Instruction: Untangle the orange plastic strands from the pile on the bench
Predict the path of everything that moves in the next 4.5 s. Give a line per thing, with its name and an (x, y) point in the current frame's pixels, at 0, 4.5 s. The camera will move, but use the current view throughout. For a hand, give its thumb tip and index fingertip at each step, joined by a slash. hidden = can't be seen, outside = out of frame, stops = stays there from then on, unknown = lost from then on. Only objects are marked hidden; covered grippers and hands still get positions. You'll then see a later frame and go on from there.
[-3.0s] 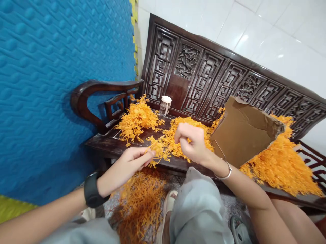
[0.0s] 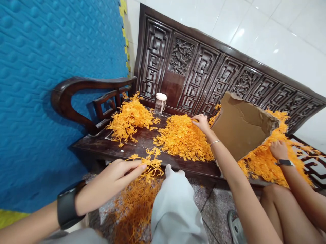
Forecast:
orange plastic branching sprig: (148, 165) (133, 161)
left hand: (147, 168)/(139, 180) (146, 174)/(140, 185)
right hand: (193, 121)/(191, 121) (168, 138)/(166, 137)

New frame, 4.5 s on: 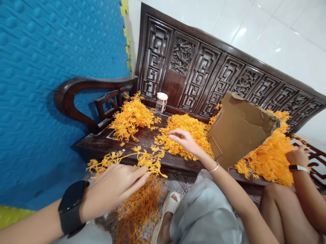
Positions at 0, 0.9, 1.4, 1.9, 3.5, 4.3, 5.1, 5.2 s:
orange plastic branching sprig: (135, 160) (145, 159) (151, 166) (138, 174) (129, 176) (148, 167) stops
left hand: (148, 173)/(142, 183) (154, 177)/(146, 186) (156, 175)/(147, 189) (123, 197)/(143, 187) (134, 197)/(132, 209) (142, 195)/(140, 203) (141, 187)/(139, 195) (139, 187)/(138, 194)
right hand: (170, 137)/(167, 137) (167, 143)/(167, 145) (170, 140)/(171, 143) (188, 131)/(188, 134) (166, 145)/(165, 144) (161, 161)/(161, 159) (161, 160)/(160, 157) (162, 156)/(161, 154)

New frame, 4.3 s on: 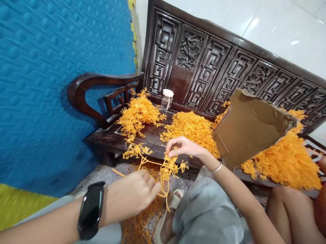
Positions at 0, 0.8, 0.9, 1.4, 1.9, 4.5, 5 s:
left hand: (150, 189)/(148, 196) (148, 181)/(147, 189) stops
right hand: (168, 157)/(168, 156) (168, 156)/(168, 153) (169, 152)/(168, 151) (168, 157)/(169, 158) (170, 168)/(172, 167) (210, 129)/(209, 131) (206, 127)/(208, 131)

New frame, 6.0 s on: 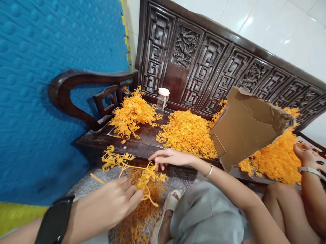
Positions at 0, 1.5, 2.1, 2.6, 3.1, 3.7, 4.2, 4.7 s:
orange plastic branching sprig: (139, 171) (144, 170) (147, 168) (143, 182) (148, 174) (134, 155) (142, 156) (148, 160)
left hand: (129, 193)/(131, 207) (145, 188)/(140, 194) (156, 188)/(147, 194) (146, 195)/(137, 204) (148, 178)/(143, 186) (154, 155)/(149, 145) (149, 154)/(149, 149) (153, 156)/(150, 147)
right hand: (155, 163)/(149, 165) (171, 143)/(173, 142) (181, 139)/(182, 139) (205, 128)/(206, 129) (199, 129)/(199, 130) (157, 153)/(162, 152) (155, 155)/(155, 150) (154, 155)/(156, 150)

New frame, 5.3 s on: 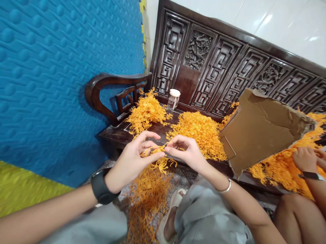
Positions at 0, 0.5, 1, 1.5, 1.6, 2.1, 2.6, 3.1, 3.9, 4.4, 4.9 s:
orange plastic branching sprig: (159, 155) (155, 154) (157, 161) (156, 159) (156, 159) (155, 159) (151, 160) (154, 174) (150, 168) stops
left hand: (164, 153)/(160, 140) (160, 151)/(156, 138) (162, 157)/(159, 142) (161, 154)/(160, 142) (162, 155)/(161, 143) (162, 160)/(161, 148) (160, 166)/(167, 157) (156, 158)/(162, 144) (158, 148)/(154, 136) (162, 146)/(158, 137) (164, 144)/(162, 139)
right hand: (165, 151)/(169, 150) (167, 149)/(169, 152) (167, 151)/(167, 153) (164, 158)/(164, 158) (164, 159)/(163, 158) (164, 162)/(165, 166) (160, 166)/(165, 172) (177, 143)/(176, 146) (159, 153)/(159, 153) (159, 156)/(154, 147) (158, 156)/(156, 148)

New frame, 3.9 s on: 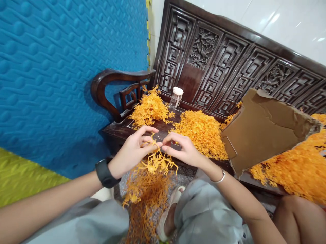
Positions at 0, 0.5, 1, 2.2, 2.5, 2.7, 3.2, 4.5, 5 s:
orange plastic branching sprig: (154, 163) (154, 163) (156, 163) (161, 159) (163, 162) (162, 162) (164, 159) (159, 148) (155, 153)
left hand: (163, 144)/(159, 132) (167, 142)/(163, 134) (169, 140)/(166, 136) (167, 142)/(166, 142) (168, 146)/(167, 145) (167, 146)/(166, 145) (166, 144)/(166, 145) (162, 135)/(163, 139) (162, 140)/(155, 147)
right hand: (163, 149)/(163, 149) (163, 152)/(158, 143) (162, 152)/(161, 144) (216, 128)/(219, 129) (218, 131)/(221, 131) (218, 133)/(222, 133) (215, 135)/(216, 136) unknown

